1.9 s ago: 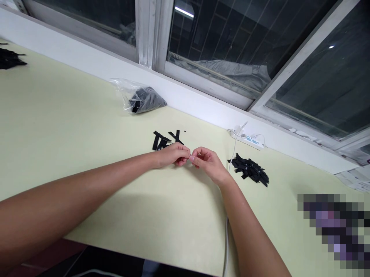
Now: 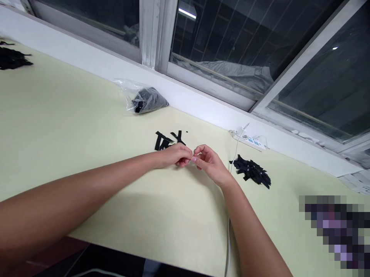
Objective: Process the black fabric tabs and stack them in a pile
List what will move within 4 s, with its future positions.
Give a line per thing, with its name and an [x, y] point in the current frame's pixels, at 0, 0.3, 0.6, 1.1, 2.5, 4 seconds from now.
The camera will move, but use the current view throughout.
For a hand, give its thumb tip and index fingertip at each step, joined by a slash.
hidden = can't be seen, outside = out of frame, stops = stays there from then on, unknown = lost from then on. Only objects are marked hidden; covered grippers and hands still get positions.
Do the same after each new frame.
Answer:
thin metal pin tool: [194, 158] [195, 158] [195, 158] [198, 156] [197, 157] [219, 150]
left hand: [195, 160]/[186, 162] [196, 160]/[186, 163] [195, 160]/[187, 164] [197, 160]/[192, 165] [196, 160]/[188, 164] [172, 127]/[172, 127]
right hand: [192, 157]/[195, 155] [193, 158]/[196, 154] [193, 159]/[196, 155] [195, 160]/[199, 153] [192, 158]/[196, 154] [215, 150]/[218, 148]

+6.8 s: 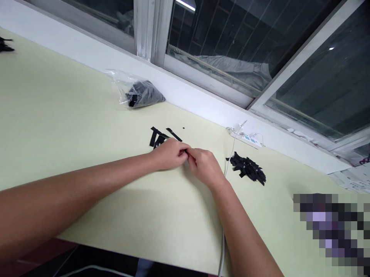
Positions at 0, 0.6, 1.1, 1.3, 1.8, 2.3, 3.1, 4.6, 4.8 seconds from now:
black fabric tab: hidden hidden [191, 149] [193, 150] [191, 151] [186, 156] [194, 149] [192, 148] [189, 149]
left hand: [183, 155]/[189, 160] [184, 152]/[188, 159] [188, 152]/[191, 157] [188, 152]/[190, 156] [188, 147]/[188, 152] [191, 150]/[192, 154] [185, 161]/[184, 164] [190, 150]/[191, 151] [189, 151]/[191, 151]
right hand: [193, 158]/[188, 161] [192, 157]/[188, 162] [192, 153]/[189, 156] [195, 152]/[193, 156] [197, 152]/[194, 155] [194, 153]/[190, 155] [198, 149]/[198, 152] [194, 150]/[193, 150] [193, 151]/[191, 150]

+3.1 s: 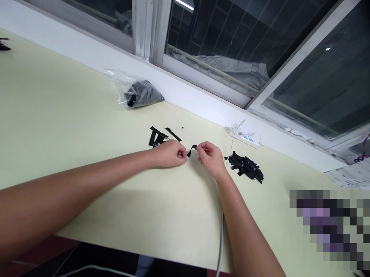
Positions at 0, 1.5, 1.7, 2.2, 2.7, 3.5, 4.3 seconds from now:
black fabric tab: [193, 148] [191, 147] [188, 148] [184, 147] [188, 144] [186, 145] [189, 151]
left hand: [184, 160]/[183, 163] [189, 149]/[189, 150] [187, 150]/[190, 150] [186, 150]/[187, 149] [184, 145]/[187, 145] [184, 146]/[187, 147] [187, 151]/[190, 154]
right hand: [196, 148]/[197, 151] [192, 149]/[192, 149] [192, 150]/[190, 150] [191, 151]/[189, 150] [187, 160]/[186, 157] [193, 154]/[194, 154] [191, 149]/[196, 148]

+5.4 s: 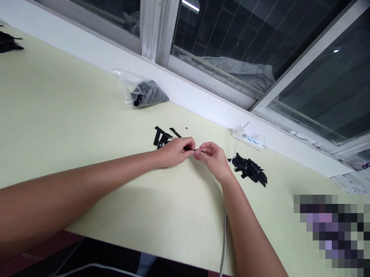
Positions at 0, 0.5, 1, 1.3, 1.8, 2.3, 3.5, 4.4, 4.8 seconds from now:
black fabric tab: [194, 150] [193, 150] [195, 150] [219, 150] hidden hidden hidden hidden hidden
black fabric tab: [176, 133] [176, 133] [176, 133] [176, 133] [176, 133] [176, 133] [185, 132] [192, 147] [192, 146]
left hand: [194, 152]/[193, 152] [195, 153]/[197, 150] [195, 152]/[196, 150] [195, 150]/[194, 149] [184, 141]/[188, 140] [170, 128]/[173, 124] [179, 129]/[181, 130] [192, 148]/[195, 148] [190, 145]/[196, 141]
right hand: [195, 152]/[201, 149] [201, 150]/[200, 149] [197, 151]/[198, 153] [227, 152]/[225, 151] [257, 163]/[261, 161] [231, 150]/[231, 150] [216, 148]/[216, 150] [196, 150]/[196, 152] [194, 152]/[195, 154]

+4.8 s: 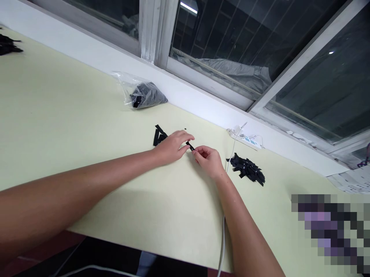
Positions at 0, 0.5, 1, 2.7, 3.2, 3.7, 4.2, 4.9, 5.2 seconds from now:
black fabric tab: [190, 146] [191, 147] [191, 148] [200, 149] [200, 149] [198, 148] [196, 150] [192, 150] [193, 150]
left hand: [189, 145]/[194, 141] [188, 153]/[196, 154] [185, 153]/[190, 159] unknown
right hand: [193, 152]/[193, 155] [193, 153]/[190, 156] [192, 155]/[185, 157] [205, 153]/[203, 155] [204, 152]/[202, 155] [202, 151]/[201, 154] [198, 153]/[196, 155] [196, 152]/[195, 154] [195, 152]/[194, 154]

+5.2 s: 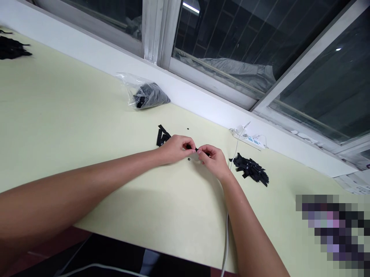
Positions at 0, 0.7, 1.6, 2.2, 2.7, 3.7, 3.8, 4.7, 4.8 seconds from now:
right hand: [198, 152]/[197, 154] [198, 152]/[197, 154] [196, 149]/[195, 151] [196, 150]/[195, 151] [197, 149]/[196, 150] [197, 148]/[197, 150] [197, 149]/[197, 151] [200, 147]/[202, 146] [200, 147]/[200, 145]

